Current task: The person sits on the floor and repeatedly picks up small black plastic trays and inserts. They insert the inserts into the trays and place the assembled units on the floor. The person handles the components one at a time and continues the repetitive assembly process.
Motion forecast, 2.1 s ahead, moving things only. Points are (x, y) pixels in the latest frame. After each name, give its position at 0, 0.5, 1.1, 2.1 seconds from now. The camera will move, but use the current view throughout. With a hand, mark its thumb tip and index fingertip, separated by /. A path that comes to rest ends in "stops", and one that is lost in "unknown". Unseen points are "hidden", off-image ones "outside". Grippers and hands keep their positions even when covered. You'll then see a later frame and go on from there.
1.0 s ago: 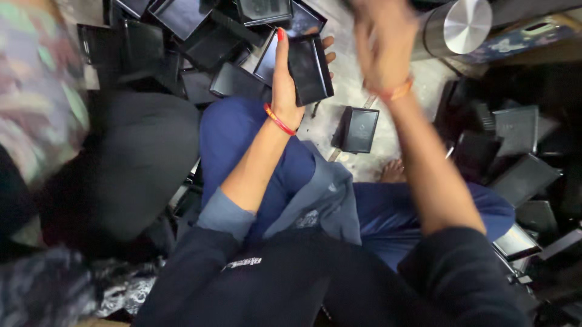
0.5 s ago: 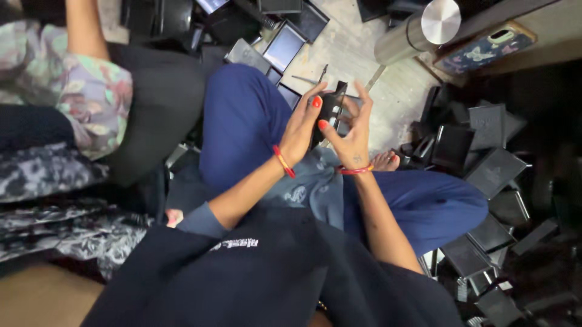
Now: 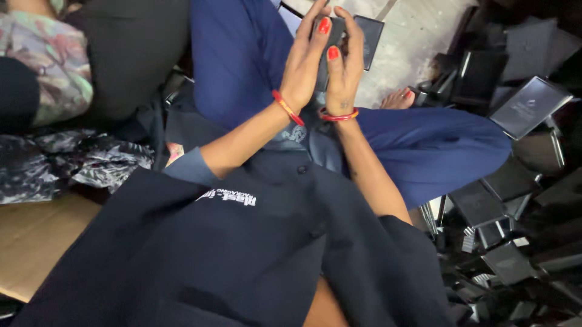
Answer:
black plastic tray: (329, 44) (326, 46) (352, 52) (364, 44)
black plastic insert: (338, 29) (334, 42) hidden hidden
left hand: (320, 28)/(324, 3) (315, 14)/(331, 6) (347, 82)/(342, 29) (318, 246)/(397, 240)
right hand: (334, 52)/(345, 14) (333, 52)/(345, 9) (363, 46)/(372, 19) (381, 21)/(403, 15)

